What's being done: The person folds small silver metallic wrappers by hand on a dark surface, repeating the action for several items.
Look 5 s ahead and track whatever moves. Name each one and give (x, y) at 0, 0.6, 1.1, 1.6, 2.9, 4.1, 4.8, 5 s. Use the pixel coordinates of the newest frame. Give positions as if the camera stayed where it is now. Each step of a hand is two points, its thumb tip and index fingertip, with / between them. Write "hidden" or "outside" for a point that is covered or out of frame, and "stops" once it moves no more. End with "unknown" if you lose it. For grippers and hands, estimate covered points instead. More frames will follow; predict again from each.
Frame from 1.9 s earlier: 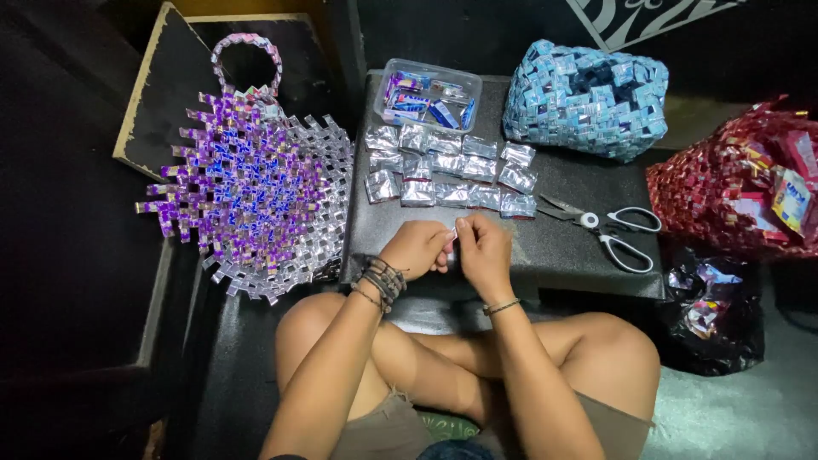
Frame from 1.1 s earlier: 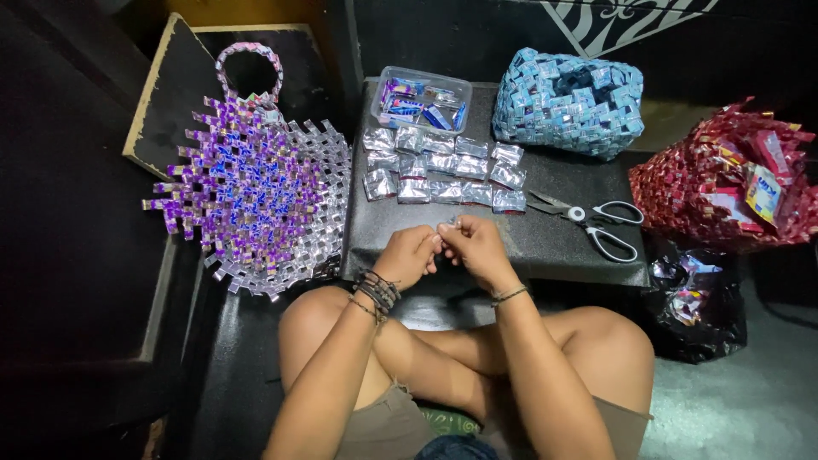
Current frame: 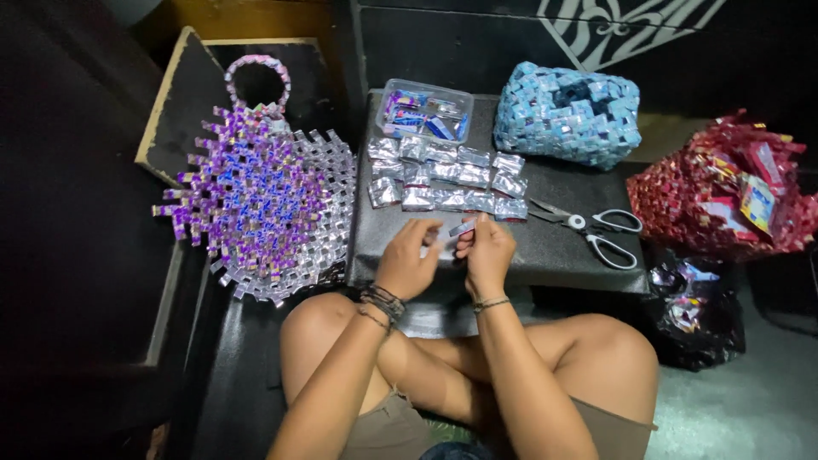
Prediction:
small silver and purple foil wrapper: (460, 230) (449, 241) (446, 236) (446, 236) (442, 239) (445, 240) stops
left hand: (439, 244)/(441, 226) (435, 239)/(442, 232) (438, 241)/(437, 218) (439, 244)/(438, 219) (431, 243)/(433, 236) (432, 239)/(431, 245) (431, 235)/(438, 232) (435, 236)/(438, 235)
right hand: (485, 215)/(466, 223) (456, 242)/(458, 230) (466, 238)/(463, 240) (467, 238)/(463, 241) (445, 247)/(450, 243) (456, 245)/(456, 241) (445, 255)/(447, 246) (459, 248)/(452, 252)

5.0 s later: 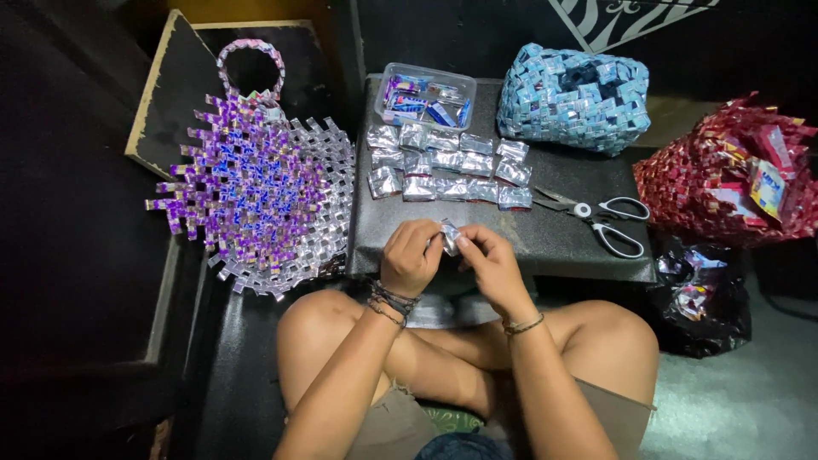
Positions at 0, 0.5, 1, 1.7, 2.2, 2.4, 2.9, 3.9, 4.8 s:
small silver and purple foil wrapper: (450, 238) (454, 241) (454, 240) (468, 266) (470, 285) (470, 288) (480, 308) (463, 343) (474, 282)
left hand: (436, 228)/(440, 227) (440, 232)/(442, 237) (428, 231)/(433, 235) (448, 268)/(448, 258) (446, 284)/(458, 274) (450, 295)/(454, 279) (459, 318)/(470, 308) (428, 353)/(427, 346) (463, 278)/(455, 292)
right hand: (461, 239)/(454, 243) (457, 248)/(454, 253) (451, 252)/(465, 232) (486, 271)/(493, 258) (487, 285)/(488, 281) (485, 301)/(490, 286) (493, 315)/(499, 309) (508, 366)/(504, 361) (488, 284)/(499, 295)

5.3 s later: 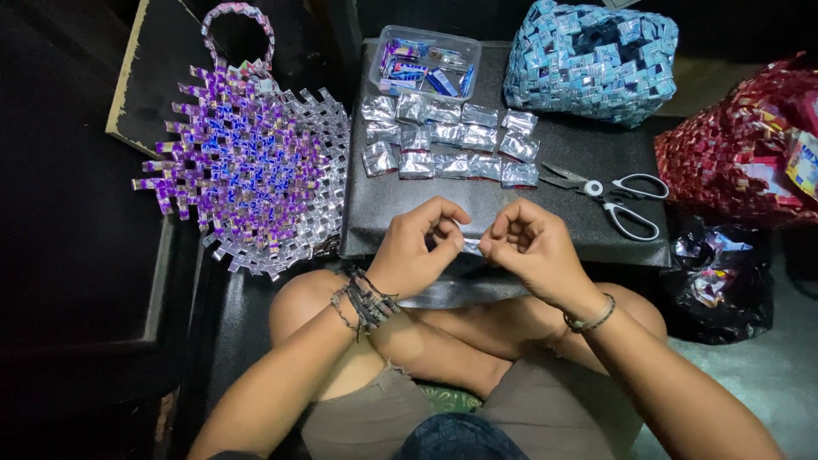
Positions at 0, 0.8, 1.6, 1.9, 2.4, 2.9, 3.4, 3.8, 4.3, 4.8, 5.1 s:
small silver and purple foil wrapper: (470, 243) (447, 214) (447, 220) (446, 222) (451, 223) (449, 218) (446, 219) (447, 217) (442, 219) (444, 223) (434, 228)
left hand: (457, 241)/(464, 225) (446, 218)/(445, 218) (442, 221)/(444, 209) (443, 225)/(445, 215) (443, 225)/(444, 224) (433, 219)/(436, 212) (431, 218)/(431, 204) (428, 215)/(431, 202) (451, 230)/(442, 198) (431, 226)/(436, 191) (426, 228)/(431, 202)
right hand: (484, 248)/(494, 238) (456, 215)/(454, 214) (456, 228)/(456, 214) (457, 228)/(455, 220) (460, 224)/(462, 225) (466, 213)/(468, 200) (459, 218)/(459, 221) (468, 212)/(460, 215) (446, 225)/(449, 219) (448, 227)/(447, 204) (442, 236)/(439, 220)

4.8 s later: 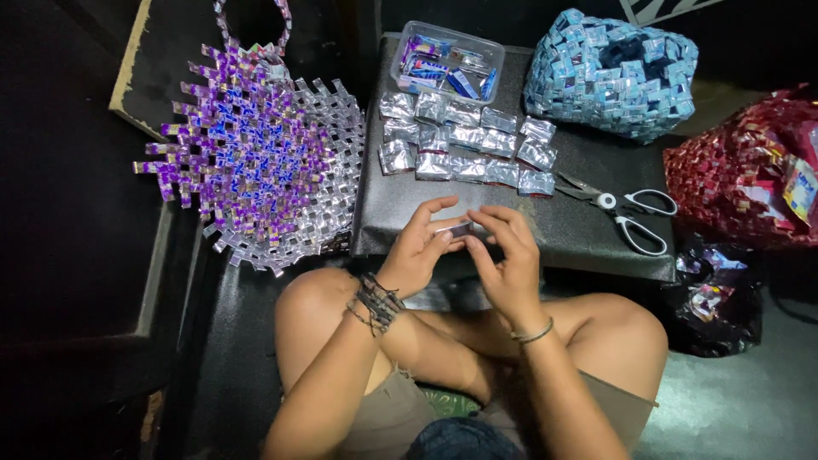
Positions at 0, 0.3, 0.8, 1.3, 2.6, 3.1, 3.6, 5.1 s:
left hand: (447, 232)/(454, 196) (441, 233)/(447, 207) (446, 242)/(453, 220) (446, 238)/(454, 224) (452, 244)/(452, 245) (448, 241)/(457, 227) (456, 239)/(456, 240) (442, 220)/(450, 231)
right hand: (469, 236)/(469, 212) (461, 244)/(459, 227) (463, 244)/(464, 236) (455, 245)/(460, 232) (460, 256)/(461, 244) (469, 251)/(471, 246) (464, 239)/(465, 230) (471, 223)/(466, 226)

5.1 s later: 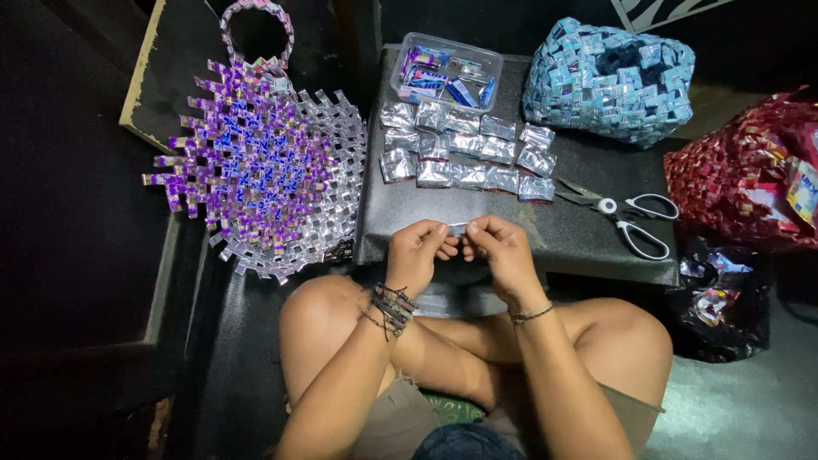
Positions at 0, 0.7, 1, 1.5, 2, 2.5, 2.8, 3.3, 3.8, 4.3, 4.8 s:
small silver and purple foil wrapper: (458, 229) (459, 222) (456, 221) (449, 215) (457, 212) (462, 221) (461, 234) (457, 228) (462, 237) (465, 244) (465, 245)
left hand: (443, 223)/(452, 234) (456, 233)/(449, 210) (450, 224)/(449, 219) (449, 225)/(442, 200) (446, 216)/(444, 204) (452, 229)/(454, 218) (449, 236)/(457, 231) (448, 236)/(449, 218) (450, 241)/(456, 234) (455, 250)/(456, 242) (452, 244)/(453, 246)
right hand: (472, 226)/(468, 229) (466, 230)/(463, 221) (457, 225)/(456, 223) (462, 210)/(459, 219) (462, 220)/(461, 203) (464, 230)/(464, 215) (465, 238)/(465, 230) (463, 236)/(462, 224) (468, 237)/(466, 229) (470, 245)/(469, 238) (469, 254)/(467, 247)

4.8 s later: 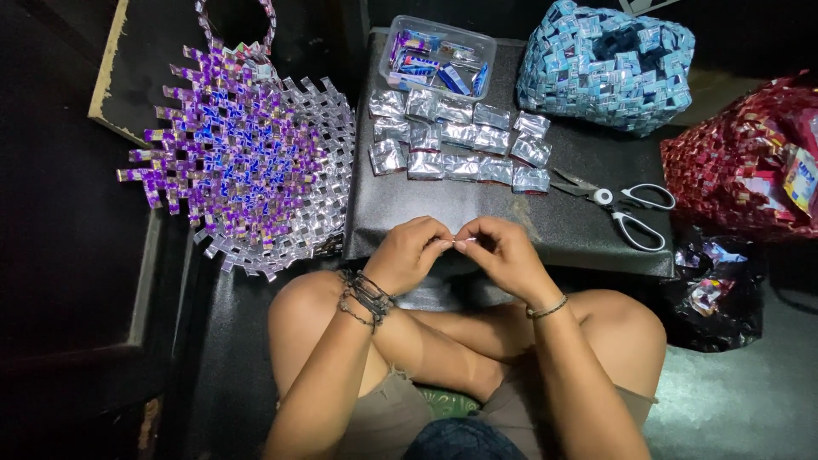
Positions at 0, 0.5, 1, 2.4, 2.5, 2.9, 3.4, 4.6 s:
small silver and purple foil wrapper: (458, 240) (452, 237) (453, 232) (463, 236) (462, 240) (464, 251) (466, 245) (461, 223)
left hand: (444, 240)/(446, 242) (441, 235)/(446, 217) (439, 232)/(441, 233) (457, 240)/(460, 234) (457, 245)/(459, 238) (456, 251)/(457, 249) (456, 245)/(457, 243) (461, 240)/(462, 227)
right hand: (462, 250)/(460, 243) (461, 237)/(469, 236) (464, 232)/(473, 219) (467, 247)/(469, 233) (468, 250)/(469, 238) (473, 258)/(471, 250) (471, 247)/(477, 246) (467, 243)/(465, 226)

